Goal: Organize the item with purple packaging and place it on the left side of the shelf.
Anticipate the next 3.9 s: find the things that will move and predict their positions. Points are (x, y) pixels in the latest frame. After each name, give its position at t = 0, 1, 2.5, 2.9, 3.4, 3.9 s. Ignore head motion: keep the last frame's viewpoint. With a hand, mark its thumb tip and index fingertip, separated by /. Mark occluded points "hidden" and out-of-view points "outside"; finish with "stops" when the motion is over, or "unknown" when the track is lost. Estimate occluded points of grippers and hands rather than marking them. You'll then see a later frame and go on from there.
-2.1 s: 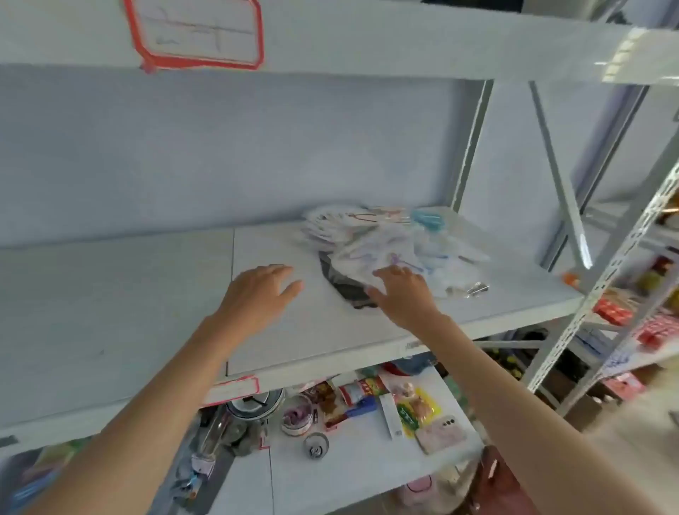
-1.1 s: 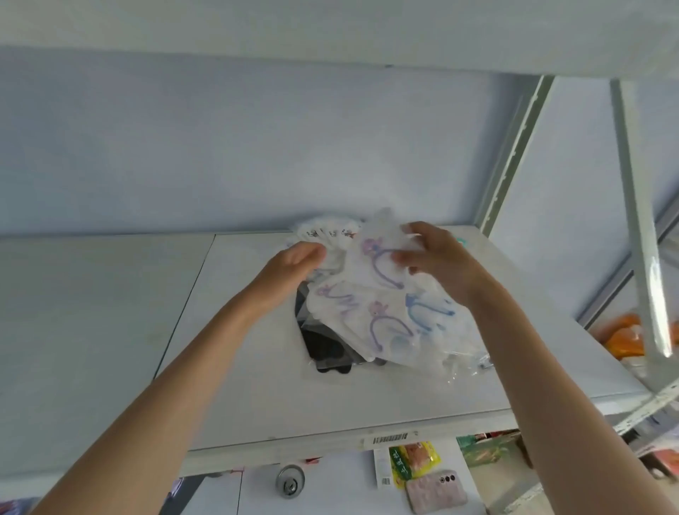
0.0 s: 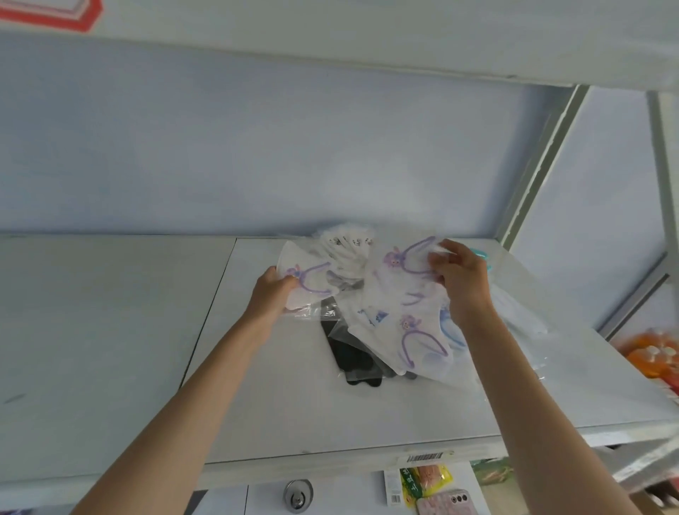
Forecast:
stack of purple-loop packaged masks: (308, 276) (302, 273) (312, 285) (316, 285) (359, 277) (330, 272)
left hand: (299, 279)/(298, 276) (292, 273)/(285, 257) (308, 281)/(294, 269) (306, 281)/(296, 273) (334, 264)/(326, 265) (327, 264)/(320, 252)
right hand: (430, 259)/(434, 240) (420, 316)/(460, 307) (423, 272)/(442, 269) (479, 257)/(467, 258) (407, 270)/(397, 270) (348, 271)/(357, 261)

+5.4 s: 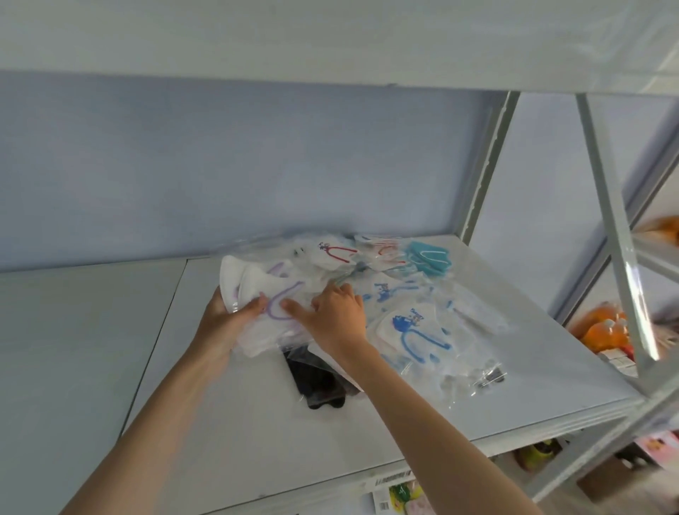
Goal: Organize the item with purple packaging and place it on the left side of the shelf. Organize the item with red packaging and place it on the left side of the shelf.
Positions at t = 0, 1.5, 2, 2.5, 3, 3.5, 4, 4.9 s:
stack of purple-loop packaged masks: (267, 303) (236, 323) (98, 329) outside outside outside outside outside
left hand: (267, 298)/(262, 280) (231, 322)/(225, 319) (111, 319)/(104, 332) outside outside outside outside outside
right hand: (287, 297)/(312, 323) (248, 345)/(271, 311) (138, 351)/(163, 326) outside outside outside outside (47, 306)/(86, 291)

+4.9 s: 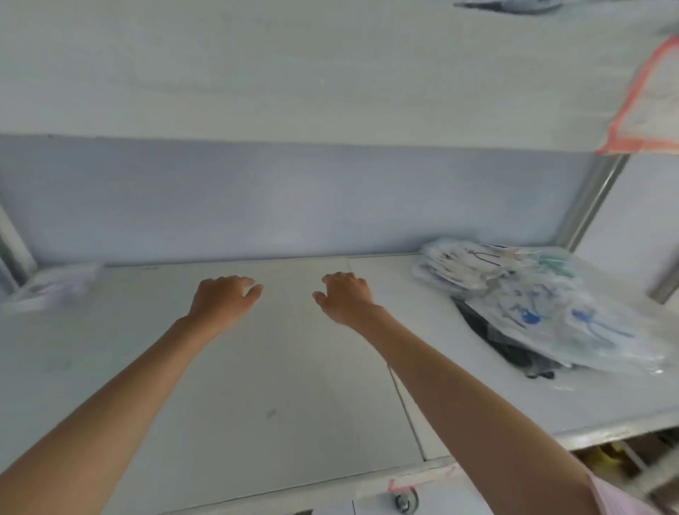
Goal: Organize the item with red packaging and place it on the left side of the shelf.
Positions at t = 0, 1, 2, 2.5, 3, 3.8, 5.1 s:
stack of red-loop packaged masks: (465, 262) (465, 262) (415, 261) (387, 267) (435, 265) (395, 268) (378, 265)
left hand: (254, 282)/(249, 280) (438, 279)/(427, 283) (437, 257)/(429, 256) (404, 266)/(402, 262) (451, 251)/(447, 254) (411, 267)/(412, 255) (400, 264)/(384, 262)
right hand: (315, 288)/(325, 279) (503, 254)/(513, 255) (471, 250)/(474, 247) (484, 257)/(492, 254) (468, 256)/(470, 257) (502, 223)/(502, 219) (504, 240)/(507, 232)

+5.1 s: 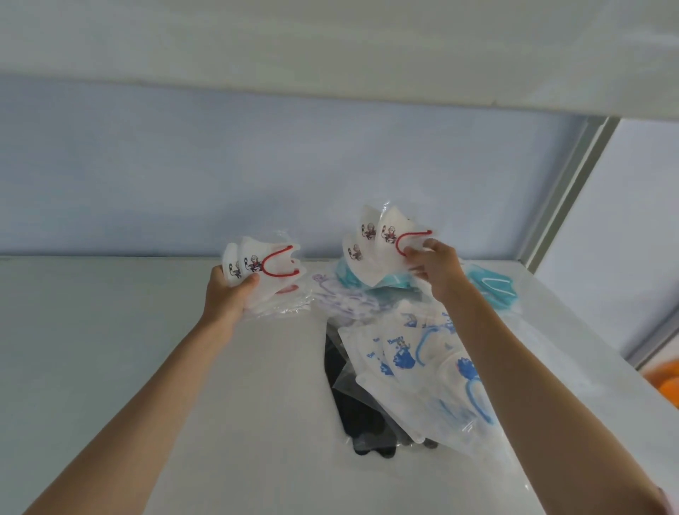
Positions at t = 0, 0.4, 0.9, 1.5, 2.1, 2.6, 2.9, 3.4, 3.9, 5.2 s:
stack of red-loop packaged masks: (265, 272) (332, 273) (337, 261) (317, 262) (332, 265) (355, 254) (388, 252) (366, 255) (348, 254) (262, 304)
left hand: (256, 275)/(244, 271) (289, 262)/(291, 269) (337, 258)/(322, 253) (318, 261)/(302, 254) (327, 263)/(312, 258) (350, 250)/(335, 244) (376, 238)/(362, 245) (366, 264)/(351, 249) (347, 261)/(339, 249) (251, 310)/(235, 281)
right hand: (403, 252)/(414, 242) (356, 277)/(367, 274) (350, 265)/(360, 254) (431, 260)/(452, 275) (453, 258)/(462, 258) (445, 213)/(458, 211) (390, 251)/(410, 237) (451, 285)/(471, 283) (476, 234)/(488, 226) (256, 329)/(293, 300)

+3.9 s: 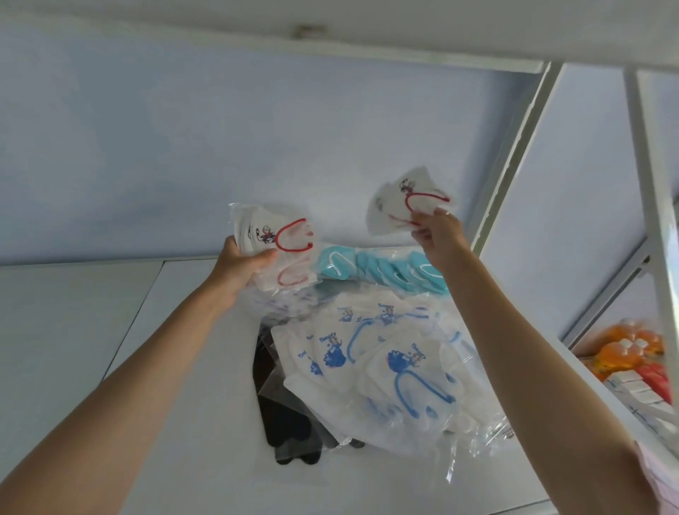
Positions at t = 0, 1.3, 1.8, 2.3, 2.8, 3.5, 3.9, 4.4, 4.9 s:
stack of red-loop packaged masks: (278, 248) (177, 309) (166, 315) (170, 328) (103, 302) outside outside outside outside
left hand: (278, 256)/(272, 243) (160, 318)/(144, 287) (134, 320)/(136, 287) (146, 338)/(144, 312) (73, 302)/(69, 296) outside outside outside outside
right hand: (411, 220)/(422, 212) (169, 338)/(213, 303) (179, 342)/(199, 310) (176, 350)/(204, 312) (85, 333)/(134, 287) outside outside outside outside

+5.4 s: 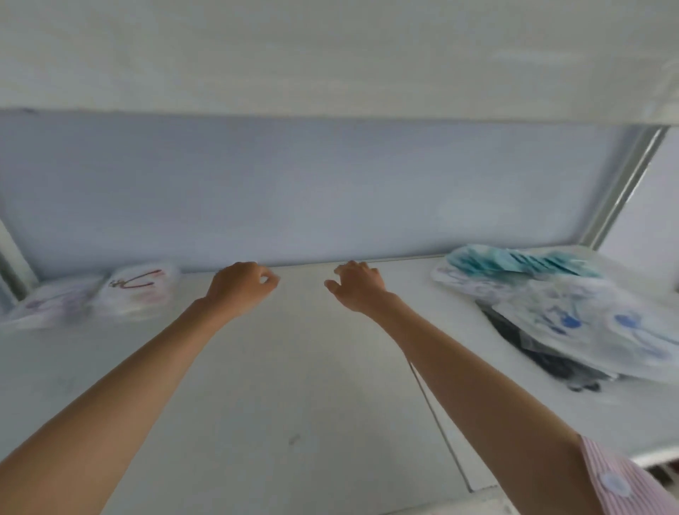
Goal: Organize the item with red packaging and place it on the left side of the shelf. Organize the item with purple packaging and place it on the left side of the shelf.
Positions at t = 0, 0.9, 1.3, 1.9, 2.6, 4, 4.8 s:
small bunch of purple-loop packaged masks: (467, 282) (467, 282) (427, 306) (407, 320) (374, 308) (429, 293) (390, 302)
left hand: (276, 273)/(274, 276) (410, 285)/(404, 292) (425, 287)/(423, 307) (412, 317)/(405, 311) (394, 302)/(388, 293) (433, 275)/(439, 280) (416, 292)/(404, 279)
right hand: (330, 277)/(341, 270) (472, 287)/(475, 282) (486, 310)/(473, 308) (477, 304)/(466, 303) (498, 288)/(495, 290) (488, 281)/(500, 277) (477, 305)/(480, 304)

